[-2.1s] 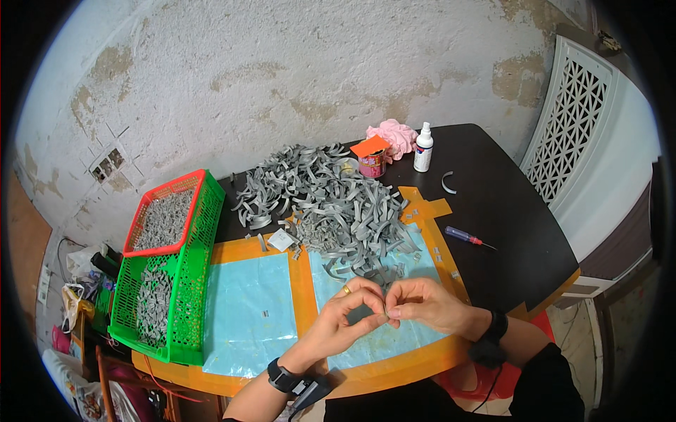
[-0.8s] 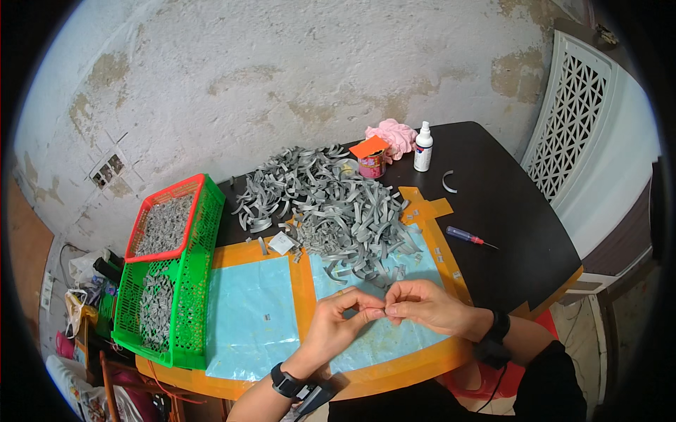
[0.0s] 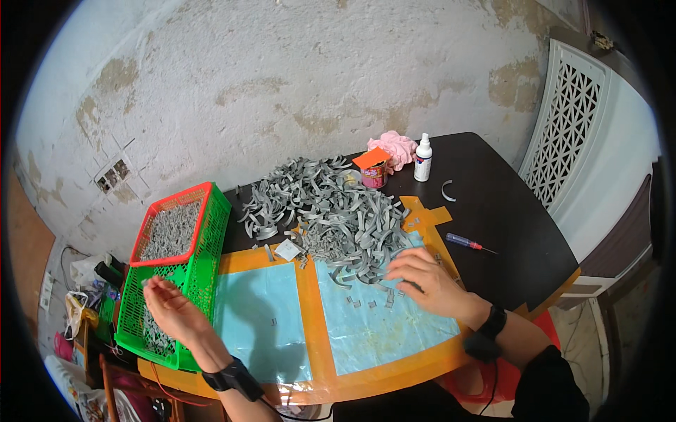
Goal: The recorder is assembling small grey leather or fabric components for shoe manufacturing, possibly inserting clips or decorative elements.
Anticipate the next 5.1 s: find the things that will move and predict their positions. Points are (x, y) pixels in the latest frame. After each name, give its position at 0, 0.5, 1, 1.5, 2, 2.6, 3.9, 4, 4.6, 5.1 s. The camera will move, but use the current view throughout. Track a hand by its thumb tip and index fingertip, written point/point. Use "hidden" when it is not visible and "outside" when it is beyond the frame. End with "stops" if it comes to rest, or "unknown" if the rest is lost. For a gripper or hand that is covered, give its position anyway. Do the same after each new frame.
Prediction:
grey leather strip: hidden hidden (401, 269) (381, 308) (381, 304) (381, 301) (384, 298) (384, 297) (386, 301) (391, 305)
small metal buckle: (357, 304) (357, 304) (368, 307) (379, 309) (380, 304) (380, 300) hidden hidden (381, 302) (389, 308)
left hand: (148, 290)/(150, 280) (249, 271)/(244, 255) (360, 308)/(359, 300) (378, 307)/(382, 301) (378, 306)/(380, 302) (373, 303)/(378, 301) (375, 301)/(383, 296) (373, 300)/(381, 295) (375, 308)/(375, 301) (384, 317)/(380, 308)
right hand: (402, 286)/(395, 279) (413, 280)/(402, 278) (409, 278)/(402, 267) (391, 312)/(382, 304) (394, 305)/(389, 301) (393, 305)/(390, 301) (404, 300)/(393, 295) (404, 300)/(394, 295) (399, 305)/(399, 300) (402, 305)/(409, 302)

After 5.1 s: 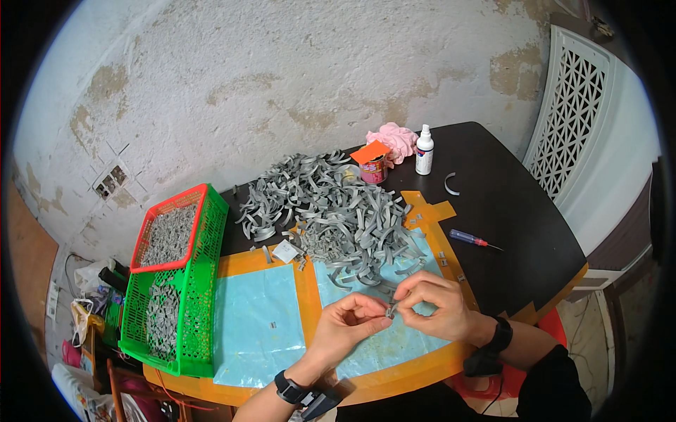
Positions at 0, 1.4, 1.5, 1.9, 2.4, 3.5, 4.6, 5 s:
left hand: (385, 321)/(381, 312) (383, 315)/(380, 302) (384, 316)/(381, 303) (384, 315)/(381, 302) (385, 318)/(384, 305) (380, 320)/(380, 310) (383, 321)/(369, 323) (385, 322)/(371, 324)
right hand: (404, 309)/(411, 306) (403, 307)/(409, 307) (403, 308)/(407, 308) (404, 311)/(407, 313) (401, 309)/(397, 306) (406, 317)/(400, 317) (401, 312)/(388, 287) (400, 315)/(387, 282)

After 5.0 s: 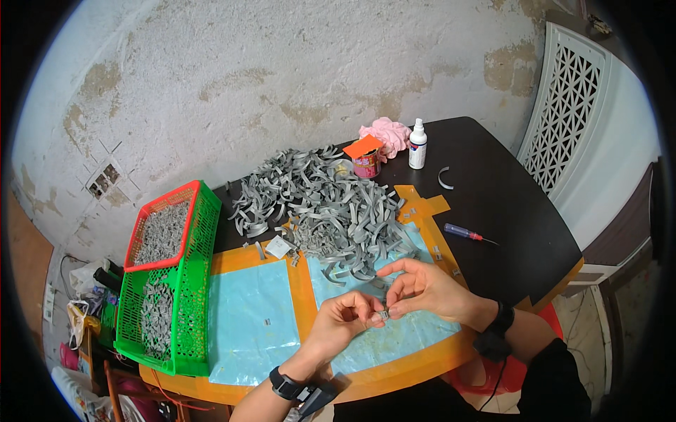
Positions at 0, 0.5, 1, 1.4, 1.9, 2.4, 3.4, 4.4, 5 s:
grey leather strip: (384, 314) (384, 316) (384, 315) (382, 319) (379, 305) (373, 304) (385, 313) stops
left hand: (380, 318)/(366, 320) (380, 319)/(365, 322) (379, 317)/(364, 314) (380, 323)/(366, 315) (365, 308)/(355, 300) (379, 311)/(376, 293) (380, 321)/(382, 308) stops
right hand: (395, 311)/(382, 277) (396, 315)/(380, 281) (395, 317)/(383, 293) (395, 318)/(387, 310) (401, 305)/(401, 297) (392, 311)/(390, 299) (396, 313)/(395, 307) (397, 311)/(388, 303) (393, 311)/(388, 306)

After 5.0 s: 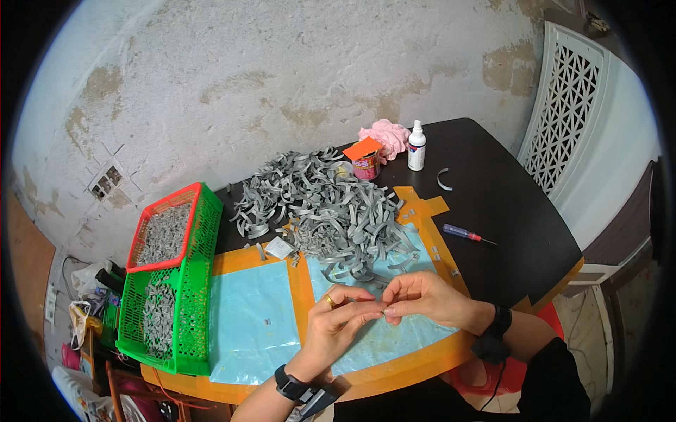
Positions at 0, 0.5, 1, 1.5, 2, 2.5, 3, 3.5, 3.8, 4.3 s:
small metal buckle: hidden hidden (388, 318) (387, 318) (387, 319) (386, 314) (384, 309) (382, 304) (383, 308) (384, 314)
left hand: (379, 316)/(383, 304) (385, 320)/(384, 308) (385, 320)/(389, 310) (386, 321)/(389, 310) (386, 325)/(385, 318) (376, 332)/(379, 323) (373, 317)/(371, 312) (365, 308)/(362, 301) (381, 315)/(376, 306) (381, 321)/(376, 319)
right hand: (392, 311)/(387, 306) (394, 313)/(390, 310) (394, 315)/(396, 308) (395, 317)/(396, 304) (396, 320)/(399, 308) (392, 326)/(395, 317) (388, 313)/(384, 311) (393, 303)/(389, 305) (394, 307)/(389, 308) (396, 313)/(394, 316)

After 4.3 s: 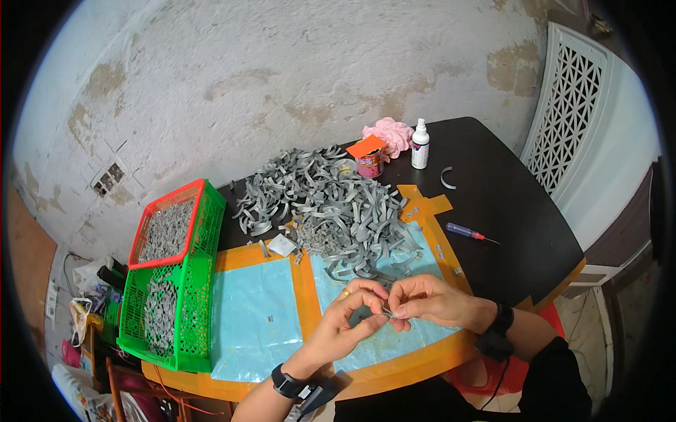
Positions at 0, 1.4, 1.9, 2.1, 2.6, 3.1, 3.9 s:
grey leather strip: (388, 312) hidden (139, 295) hidden hidden hidden hidden
small metal buckle: hidden (362, 315) (362, 315) (362, 315) (367, 307) (372, 297) (373, 297)
left hand: (384, 319)/(379, 317) (297, 272)/(299, 274) (139, 293)/(142, 285) (205, 263)/(197, 253) (369, 320)/(365, 311) (369, 305)/(367, 296) (374, 306)/(367, 293)
right hand: (400, 311)/(397, 314) (408, 271)/(408, 266) (406, 270)/(401, 266) (407, 267)/(403, 264) (396, 293)/(388, 289) (396, 301)/(389, 298) (397, 303)/(391, 303)

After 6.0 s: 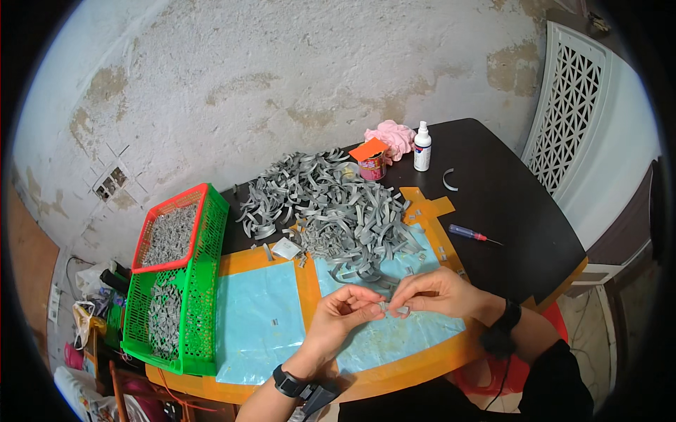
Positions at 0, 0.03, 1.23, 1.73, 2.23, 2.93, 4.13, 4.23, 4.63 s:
grey leather strip: (399, 310) (398, 310) (394, 312) (386, 303) (401, 301) (391, 306) (390, 314) (391, 316) (389, 310)
small metal buckle: (382, 306) (385, 307) (393, 314) (385, 304) (387, 305) (390, 306) (394, 315) (395, 316) (390, 311)
left hand: (378, 308)/(378, 297) (379, 309)/(379, 298) (387, 314)/(385, 302) (379, 309)/(375, 290) (394, 307)/(394, 295) (388, 313)/(382, 305) (393, 321)/(391, 305) (393, 322)/(392, 307) (391, 317)/(387, 302)

